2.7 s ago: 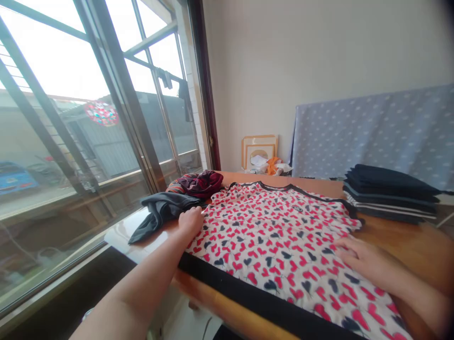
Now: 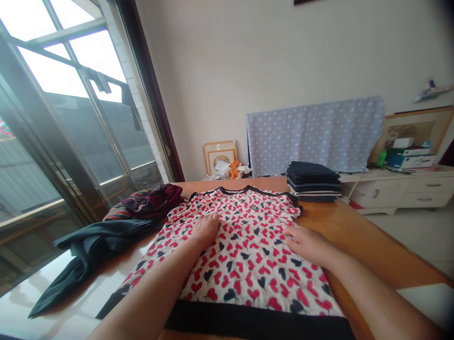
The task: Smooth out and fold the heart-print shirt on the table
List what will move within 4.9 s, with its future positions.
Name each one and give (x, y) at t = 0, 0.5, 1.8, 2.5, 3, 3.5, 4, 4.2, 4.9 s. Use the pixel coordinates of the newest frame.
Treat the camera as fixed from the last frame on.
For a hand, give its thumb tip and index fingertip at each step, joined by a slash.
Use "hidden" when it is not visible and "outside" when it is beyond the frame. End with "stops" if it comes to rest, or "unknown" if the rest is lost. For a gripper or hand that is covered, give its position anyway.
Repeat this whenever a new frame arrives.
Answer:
heart-print shirt with black trim: (238, 241) (241, 244) (240, 243) (223, 244) (209, 252) (203, 260) (200, 266) (200, 268) (204, 263)
left hand: (218, 221)/(219, 223) (221, 231)/(221, 229) (217, 245)/(217, 245) (210, 323)/(216, 307) (205, 331)/(211, 318) (199, 296)/(204, 293) outside outside (140, 328)/(154, 305)
right hand: (288, 242)/(289, 241) (288, 241)/(289, 242) (288, 241)/(288, 241) (282, 234)/(277, 231) (247, 293)/(244, 296) outside/(197, 324) outside outside (256, 337)/(250, 327)

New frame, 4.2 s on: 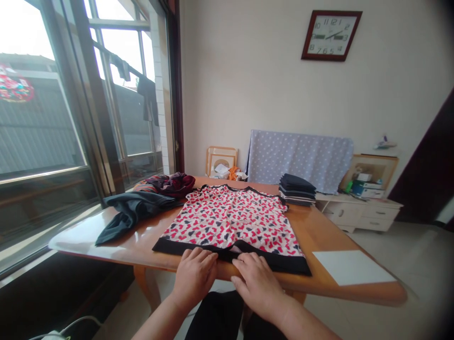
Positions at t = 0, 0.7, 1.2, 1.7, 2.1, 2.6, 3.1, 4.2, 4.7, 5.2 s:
left hand: (215, 263)/(221, 257) (193, 248)/(198, 240) (188, 213)/(190, 206) (179, 237)/(179, 230) (166, 228)/(167, 226) (155, 241)/(161, 238) (161, 232)/(157, 241) (188, 235)/(189, 235) stops
right hand: (237, 276)/(232, 263) (263, 255)/(259, 252) (277, 230)/(272, 228) (270, 258)/(263, 257) (270, 260)/(263, 259) (265, 259)/(261, 260) (260, 254)/(263, 260) (237, 249)/(236, 253) (207, 248)/(208, 248) (211, 252)/(214, 260)

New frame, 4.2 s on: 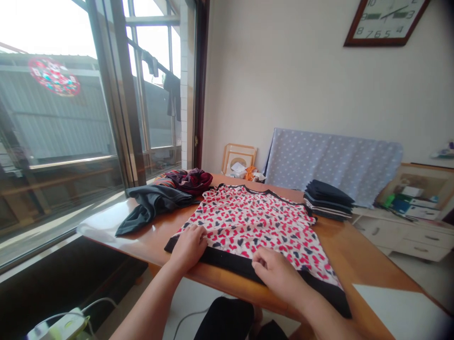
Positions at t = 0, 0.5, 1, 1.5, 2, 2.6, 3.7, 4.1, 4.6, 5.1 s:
left hand: (205, 238)/(206, 239) (203, 238)/(206, 238) (204, 238)/(206, 238) (210, 236)/(210, 237) (282, 268)/(286, 268) (292, 276)/(296, 280) (289, 280)/(293, 286) (289, 283)/(294, 288) (244, 267)/(250, 267) (237, 265)/(241, 267)
right hand: (260, 264)/(258, 269) (224, 256)/(225, 257) (230, 264)/(234, 275) (269, 315)/(269, 324) (344, 304)/(334, 288) (367, 303)/(358, 305) (362, 299)/(369, 317) (358, 302)/(364, 311) (355, 306)/(351, 304) (352, 314)/(341, 307)

